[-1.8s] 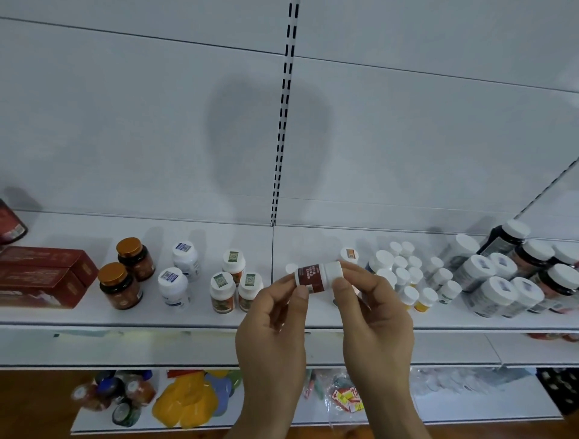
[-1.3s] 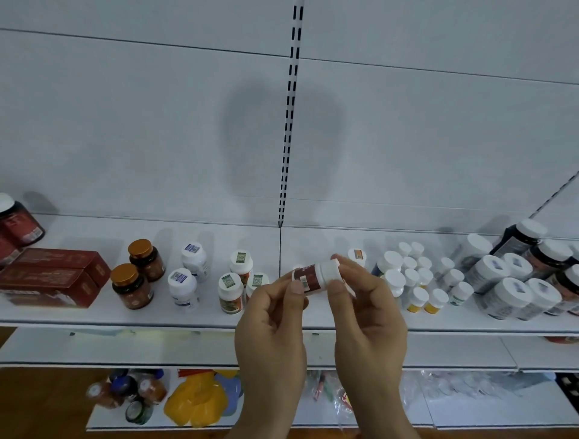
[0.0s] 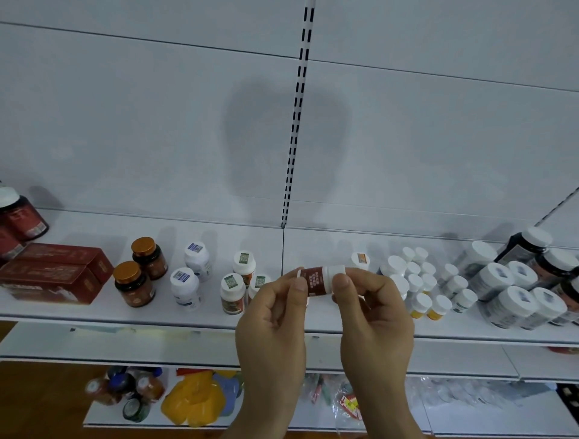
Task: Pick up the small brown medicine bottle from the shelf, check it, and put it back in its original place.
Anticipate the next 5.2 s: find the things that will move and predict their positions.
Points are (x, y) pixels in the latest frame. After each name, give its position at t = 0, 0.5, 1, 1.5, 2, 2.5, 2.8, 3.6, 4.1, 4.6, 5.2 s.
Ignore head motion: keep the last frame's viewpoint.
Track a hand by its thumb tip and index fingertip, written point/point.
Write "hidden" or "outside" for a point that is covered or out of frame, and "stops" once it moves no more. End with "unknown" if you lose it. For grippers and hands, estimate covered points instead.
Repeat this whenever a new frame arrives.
small brown medicine bottle with white cap: (322, 280) (321, 278) (331, 279) (325, 277) (332, 283) (328, 303) (318, 301) stops
small brown medicine bottle with white cap: (301, 275) (301, 275) (301, 275) (301, 275) (301, 275) (301, 275) (301, 275) (300, 276) (298, 264) (312, 264) (325, 271)
left hand: (302, 283)/(303, 270) (305, 280)/(309, 272) (308, 283)/(325, 276) (329, 283)/(306, 270) (342, 301)/(317, 269) (314, 329)/(305, 301) (305, 342)/(294, 317) (299, 336)/(294, 322) (298, 331)/(293, 313) (303, 280)/(300, 268) (308, 277)/(303, 260)
right hand: (343, 279)/(342, 277) (333, 277)/(346, 274) (313, 286)/(345, 270) (341, 282)/(335, 276) (354, 284)/(339, 285) (331, 303)/(334, 302) (321, 307)/(323, 306) (302, 268)/(300, 261) (307, 262)/(305, 264) (334, 263)/(330, 257) (348, 270)/(343, 272)

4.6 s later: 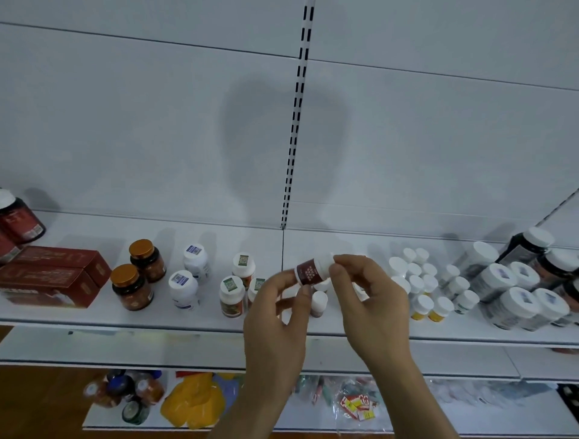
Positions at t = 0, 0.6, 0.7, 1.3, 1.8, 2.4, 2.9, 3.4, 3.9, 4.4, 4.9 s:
small brown medicine bottle with white cap: (314, 270) (326, 278) (325, 276) (327, 275) (314, 274) (310, 269) (301, 265) (324, 275) (335, 265) (324, 273) (312, 283)
left hand: (305, 284)/(301, 272) (310, 282)/(305, 264) (309, 278)/(306, 265) (311, 282)/(300, 257) (297, 276)/(293, 257) (294, 274)/(292, 262) (283, 270)/(285, 265) (301, 274)/(323, 279) (317, 268)/(318, 260) (332, 282)/(307, 260) (316, 303)/(295, 274)
right hand: (336, 267)/(332, 260) (351, 275)/(346, 277) (346, 281)/(343, 270) (351, 280)/(348, 273) (336, 281)/(335, 275) (330, 276)/(334, 263) (327, 269)/(326, 251) (317, 279)/(345, 252) (356, 266)/(352, 261) (347, 285)/(330, 274) (326, 269)/(326, 271)

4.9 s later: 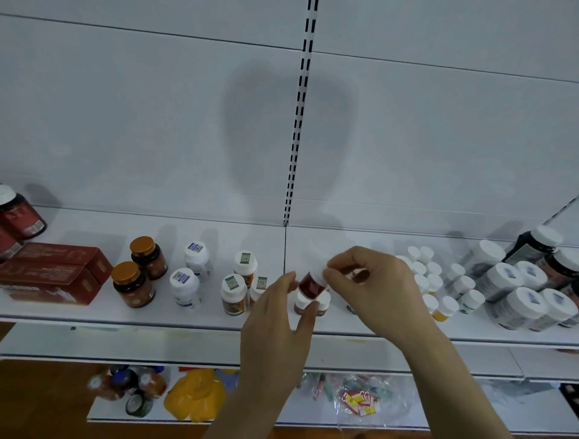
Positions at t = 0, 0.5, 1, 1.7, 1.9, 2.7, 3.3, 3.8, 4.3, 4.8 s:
small brown medicine bottle with white cap: (314, 283) (303, 282) stops
small brown medicine bottle with white cap: hidden hidden hidden (321, 284) (326, 275) (340, 274) (328, 277) (319, 279) (318, 274) (319, 272)
left hand: (318, 303)/(296, 273) (306, 339)/(292, 318) (303, 355)/(292, 332) (305, 343)/(293, 310) (305, 343)/(293, 310) (322, 288)/(320, 276) (309, 282)/(308, 265) (304, 283)/(300, 265) stops
right hand: (328, 269)/(329, 271) (308, 280)/(311, 280) (309, 276)/(312, 280) (323, 272)/(323, 272) (333, 265)/(333, 272) (358, 277)/(361, 265) (348, 276)/(349, 276) (346, 278)/(340, 274) (341, 282)/(341, 268) (342, 269)/(341, 272)

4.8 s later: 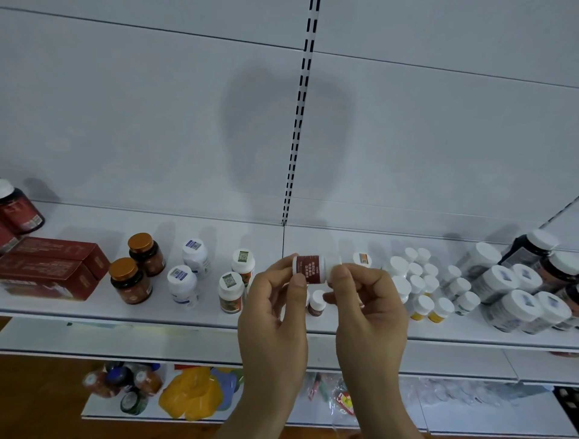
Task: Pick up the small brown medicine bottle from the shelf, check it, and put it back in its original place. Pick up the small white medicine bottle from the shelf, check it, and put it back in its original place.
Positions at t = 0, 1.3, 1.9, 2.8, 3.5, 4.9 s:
small brown medicine bottle with white cap: (317, 269) (340, 274) (342, 283) (324, 281) stops
white medicine bottle with green and gold label: (359, 299) (359, 299) (359, 299) (359, 299) (359, 299) (408, 293)
left hand: (300, 276)/(298, 258) (327, 283)/(314, 273) (350, 300)/(324, 270) (312, 339)/(301, 311) (319, 345)/(306, 316) (385, 302)/(379, 292)
right hand: (340, 267)/(339, 270) (357, 279)/(361, 270) (366, 282)/(347, 282) (327, 282)/(331, 286) (341, 268)/(347, 283) (434, 280)/(431, 276)

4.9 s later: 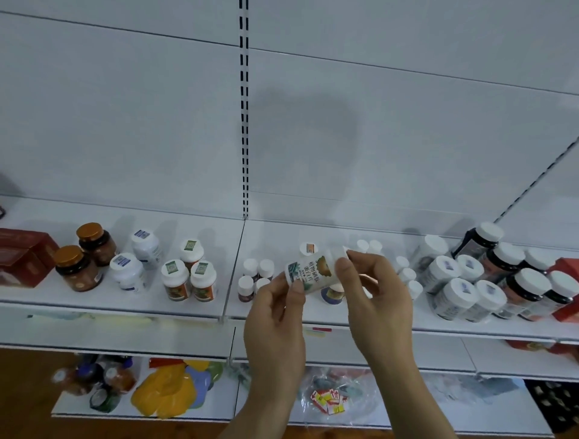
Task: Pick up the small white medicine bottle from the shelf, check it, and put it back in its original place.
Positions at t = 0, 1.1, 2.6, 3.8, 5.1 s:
white medicine bottle with green and gold label: (316, 271) (324, 259) (336, 259) (324, 257) (303, 284)
left hand: (296, 280)/(296, 272) (296, 270)/(290, 253) (303, 266)/(311, 264) (335, 270)/(295, 236) (298, 322)/(291, 305)
right hand: (344, 260)/(344, 257) (357, 261)/(355, 252) (353, 253)/(370, 246) (350, 272)/(334, 259) (308, 277)/(314, 278)

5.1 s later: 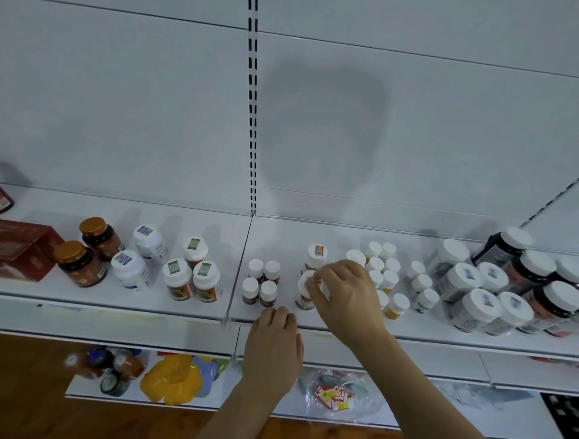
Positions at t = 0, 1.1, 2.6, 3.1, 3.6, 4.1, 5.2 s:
white medicine bottle with green and gold label: (315, 257) (329, 239) (329, 267) (323, 266) stops
left hand: (302, 328)/(295, 309) (300, 282)/(301, 276) (300, 280)/(300, 263) (298, 279)/(291, 256) (294, 274)/(290, 260) (292, 274)/(292, 267) (292, 272)/(296, 269)
right hand: (315, 281)/(321, 283) (359, 229)/(353, 222) (366, 275)/(368, 254) (359, 267)/(358, 257) (363, 272)/(356, 255) (353, 268)/(355, 253) (352, 278)/(357, 255)

